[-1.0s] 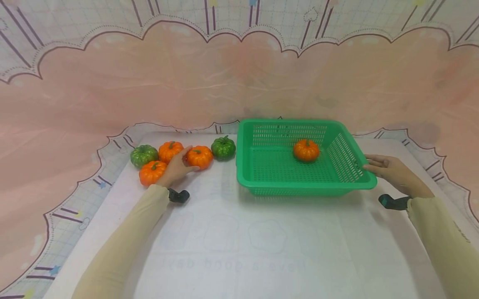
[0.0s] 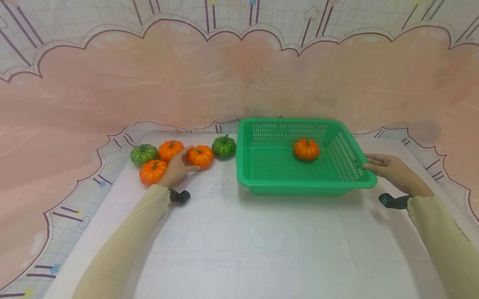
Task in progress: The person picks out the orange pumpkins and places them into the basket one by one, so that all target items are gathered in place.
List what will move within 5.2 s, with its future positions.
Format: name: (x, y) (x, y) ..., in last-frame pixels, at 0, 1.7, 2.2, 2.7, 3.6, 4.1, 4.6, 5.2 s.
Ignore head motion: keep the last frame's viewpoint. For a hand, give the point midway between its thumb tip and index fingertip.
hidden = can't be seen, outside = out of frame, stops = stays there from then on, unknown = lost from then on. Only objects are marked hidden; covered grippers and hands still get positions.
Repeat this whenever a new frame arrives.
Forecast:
orange pumpkin: (200, 157) hidden hidden (199, 146) (203, 132) (209, 125) (219, 120) (234, 115)

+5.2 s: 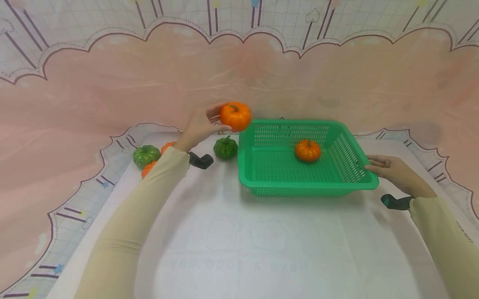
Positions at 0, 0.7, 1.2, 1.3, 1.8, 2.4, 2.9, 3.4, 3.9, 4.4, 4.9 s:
orange pumpkin: (236, 116) (258, 116) (273, 118) (277, 119) (294, 124) (306, 131) (313, 140) (317, 146) (323, 151) (327, 153) (334, 154)
left hand: (226, 115) (248, 114) (264, 117) (267, 118) (285, 122) (297, 129) (304, 136) (310, 144) (316, 148) (320, 150) (326, 151)

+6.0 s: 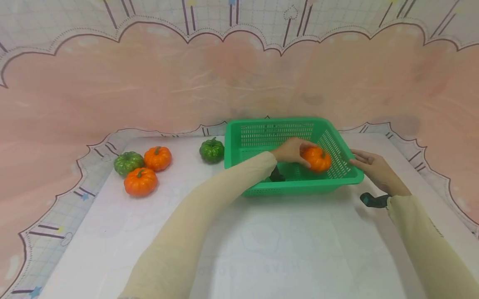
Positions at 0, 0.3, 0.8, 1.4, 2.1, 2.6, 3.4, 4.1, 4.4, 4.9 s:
orange pumpkin: (317, 159) (316, 163) (315, 167) (315, 167) (317, 169) stops
left hand: (309, 157) (309, 160) (309, 163) (307, 163) (307, 164) (307, 164) (308, 164) (310, 157) (307, 151) (299, 145)

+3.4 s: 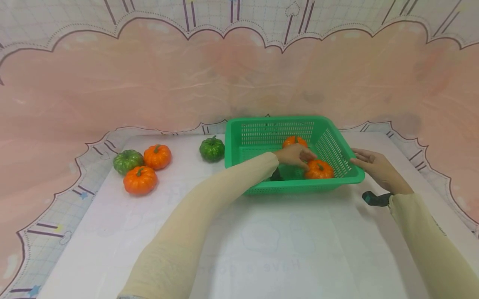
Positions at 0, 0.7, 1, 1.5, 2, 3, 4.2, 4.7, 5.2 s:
left hand: (309, 163) (311, 156) (308, 150) (300, 144) (294, 136) (258, 125) (195, 118) (179, 123) (169, 133)

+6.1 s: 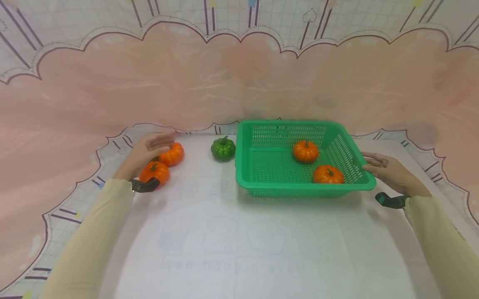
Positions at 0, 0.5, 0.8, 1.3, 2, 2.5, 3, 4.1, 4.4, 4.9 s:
left hand: (169, 141) (160, 149) (155, 152) (149, 158) (147, 166) (148, 169) (149, 170) stops

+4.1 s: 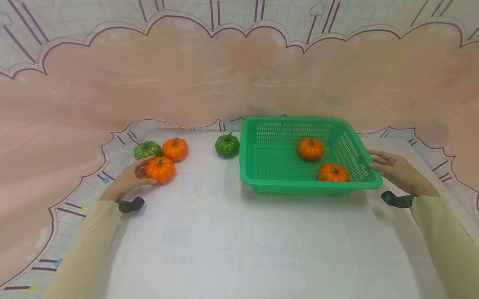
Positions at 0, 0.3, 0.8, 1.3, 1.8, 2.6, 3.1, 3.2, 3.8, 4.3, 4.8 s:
orange pumpkin: (160, 170) (159, 171) (162, 171) (163, 170) (163, 171) (165, 167) (167, 164) (168, 162) (174, 154) (183, 152) (192, 146)
left hand: (152, 169) (150, 169) (153, 169) (155, 169) (155, 169) (156, 165) (158, 163) (158, 161) (166, 154) (175, 150) (184, 145)

